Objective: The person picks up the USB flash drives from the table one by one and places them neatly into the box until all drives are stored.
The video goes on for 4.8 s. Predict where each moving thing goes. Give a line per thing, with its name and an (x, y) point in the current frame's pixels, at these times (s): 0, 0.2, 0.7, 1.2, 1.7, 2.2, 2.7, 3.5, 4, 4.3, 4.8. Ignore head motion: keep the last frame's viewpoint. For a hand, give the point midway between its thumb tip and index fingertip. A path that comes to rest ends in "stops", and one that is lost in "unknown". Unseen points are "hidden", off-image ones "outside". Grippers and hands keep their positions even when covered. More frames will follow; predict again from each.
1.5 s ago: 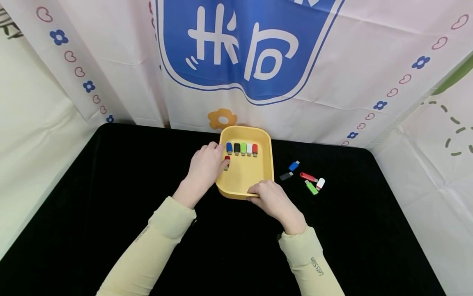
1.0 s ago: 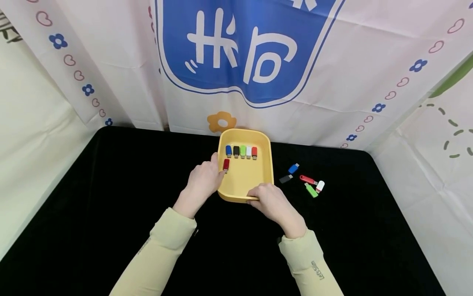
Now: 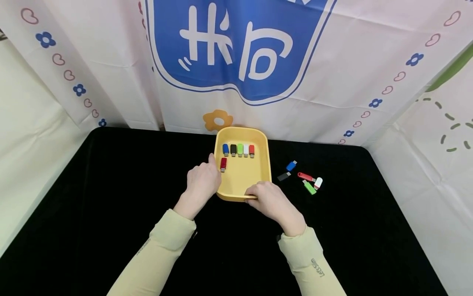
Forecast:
black USB flash drive: (284, 176) (284, 176) (284, 176) (284, 176) (283, 177) (283, 178) (283, 178) (284, 174) (281, 164) (277, 161) (259, 159)
right hand: (239, 201) (236, 202) (247, 183) (278, 169) (273, 177) (274, 178) (273, 178) (272, 177) (271, 166) (265, 159) (249, 157)

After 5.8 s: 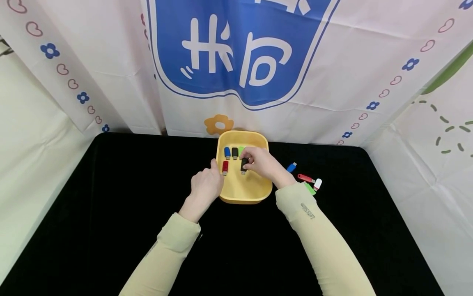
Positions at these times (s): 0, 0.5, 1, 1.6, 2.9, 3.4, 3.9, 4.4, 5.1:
black USB flash drive: (244, 165) (240, 169) (236, 167) stops
right hand: (236, 164) (233, 167) (227, 166) (224, 167) (224, 170) (223, 164) (238, 158) (263, 148) (283, 165)

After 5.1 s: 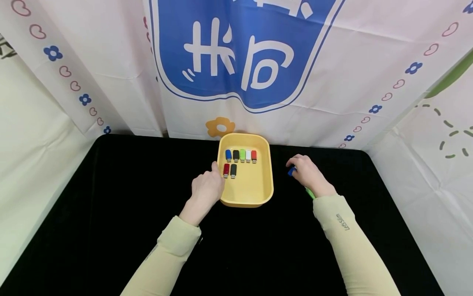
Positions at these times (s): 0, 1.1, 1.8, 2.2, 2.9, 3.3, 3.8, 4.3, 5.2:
blue USB flash drive: (292, 171) (291, 172) (290, 173) (288, 172) (285, 158) (278, 153) (267, 153) (251, 159) (243, 168)
right hand: (285, 168) (284, 171) (282, 173) (280, 173) (274, 158) (267, 153) (254, 152) (241, 159) (234, 169)

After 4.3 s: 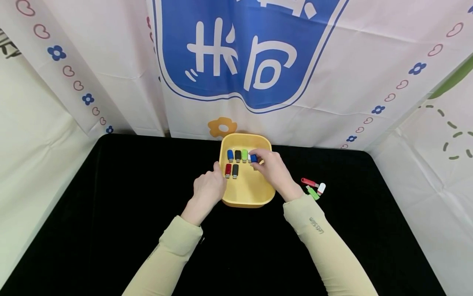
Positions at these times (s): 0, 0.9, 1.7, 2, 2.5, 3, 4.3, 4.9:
blue USB flash drive: (253, 160) (245, 168) (244, 171) stops
right hand: (243, 159) (236, 169) (235, 170) (235, 170) (234, 170) (236, 173) (235, 172) (234, 169)

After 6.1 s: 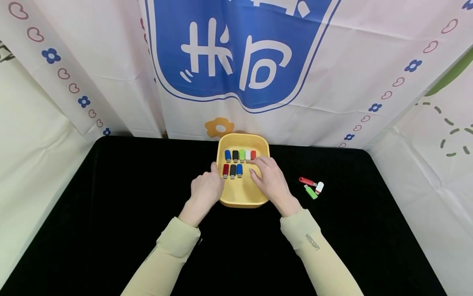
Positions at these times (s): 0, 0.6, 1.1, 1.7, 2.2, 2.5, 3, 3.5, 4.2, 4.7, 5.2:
green USB flash drive: (310, 192) (310, 192) (309, 190) (309, 189) (309, 191) (308, 192) (306, 194) (305, 191) (299, 182) (294, 180) (290, 177)
right hand: (244, 166) (269, 168) (291, 175) (300, 186) (303, 190) (302, 193) (299, 196) (297, 191) (293, 183) (285, 178) (282, 175)

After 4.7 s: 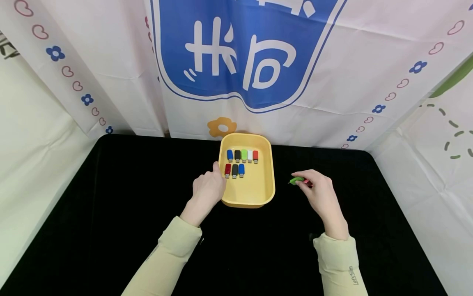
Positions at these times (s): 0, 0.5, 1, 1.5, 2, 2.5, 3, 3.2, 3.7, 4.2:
green USB flash drive: (296, 180) (293, 177) (281, 171) (266, 171) (260, 170) (256, 170) (252, 171) stops
right hand: (288, 179) (285, 175) (275, 169) (259, 171) (252, 169) (249, 168) (244, 169) stops

